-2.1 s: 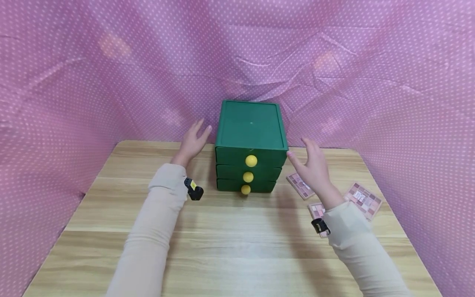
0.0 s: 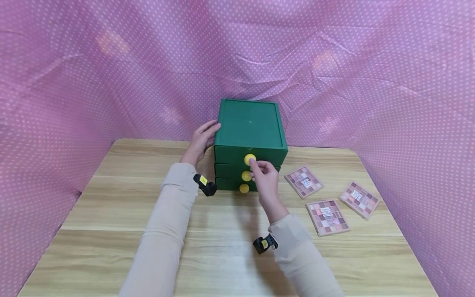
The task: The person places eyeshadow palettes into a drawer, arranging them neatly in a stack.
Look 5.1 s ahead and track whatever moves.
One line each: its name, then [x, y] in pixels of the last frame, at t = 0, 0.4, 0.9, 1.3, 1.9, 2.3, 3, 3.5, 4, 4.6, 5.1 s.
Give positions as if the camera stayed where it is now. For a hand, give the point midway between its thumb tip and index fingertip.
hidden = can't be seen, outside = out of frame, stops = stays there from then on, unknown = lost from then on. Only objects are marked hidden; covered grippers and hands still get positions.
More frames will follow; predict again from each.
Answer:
green top drawer with yellow knob: [251, 156] [250, 155] [251, 155] [251, 157] [251, 162] [251, 166] [253, 172] [253, 175] [253, 179] [253, 184] [253, 184]
right hand: [249, 161] [244, 159] [244, 158] [245, 160] [245, 168] [245, 174] [248, 188] [248, 195] [248, 202] [249, 212] [251, 215]

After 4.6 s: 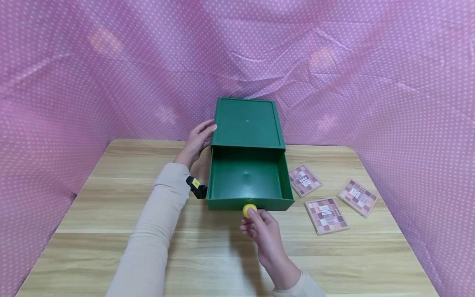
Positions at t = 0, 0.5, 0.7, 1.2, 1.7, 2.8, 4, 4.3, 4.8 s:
right hand: [244, 210] [246, 213] [252, 217] [265, 221] [272, 222] [310, 217] [324, 226] stops

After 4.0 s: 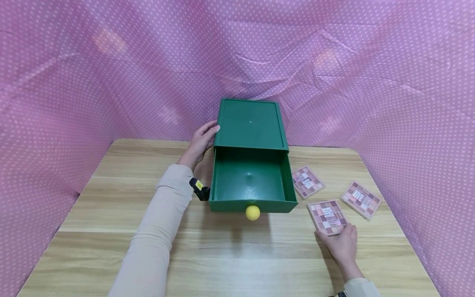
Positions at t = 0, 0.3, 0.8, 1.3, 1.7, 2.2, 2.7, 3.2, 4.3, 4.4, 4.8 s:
pink checkered eyeshadow palette: [329, 218] [329, 218] [329, 219] [329, 220] [326, 220] [324, 220] [323, 217] [325, 208] [330, 180] [329, 177] [323, 166]
right hand: [328, 229] [327, 229] [329, 230] [328, 231] [327, 230] [325, 230] [325, 227] [329, 217] [337, 189] [337, 187] [327, 177]

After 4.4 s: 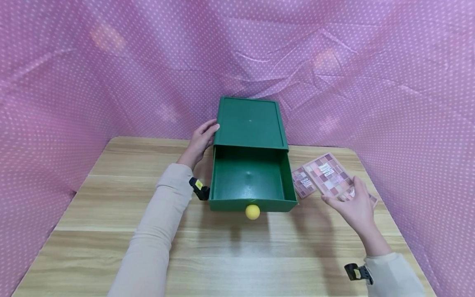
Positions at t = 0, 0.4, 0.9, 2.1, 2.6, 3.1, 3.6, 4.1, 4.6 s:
pink checkered eyeshadow palette: [329, 176] [323, 165] [308, 155] [268, 159] [254, 165] [248, 169] [245, 175] [239, 179] [235, 182]
right hand: [336, 186] [327, 176] [319, 165] [280, 166] [267, 169] [261, 172] [258, 173] [250, 175] [245, 179]

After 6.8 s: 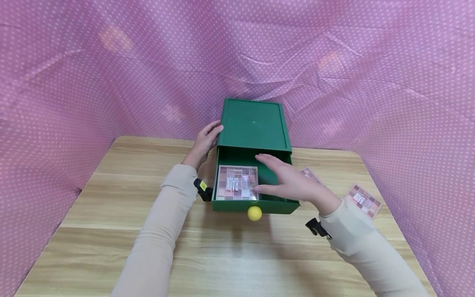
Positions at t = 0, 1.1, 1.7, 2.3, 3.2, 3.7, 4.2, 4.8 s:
right hand: [252, 171] [298, 147] [317, 145] [313, 166] [309, 182] [310, 185] [308, 188] [309, 190]

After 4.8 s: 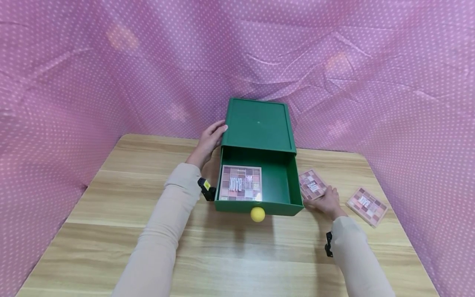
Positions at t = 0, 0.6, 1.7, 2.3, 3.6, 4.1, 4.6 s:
pink checkered eyeshadow palette: [312, 185] [312, 186] [312, 186] [312, 184] [323, 169] [325, 163] [327, 157]
right hand: [314, 192] [310, 193] [310, 195] [312, 189] [328, 177] [333, 169] [333, 162]

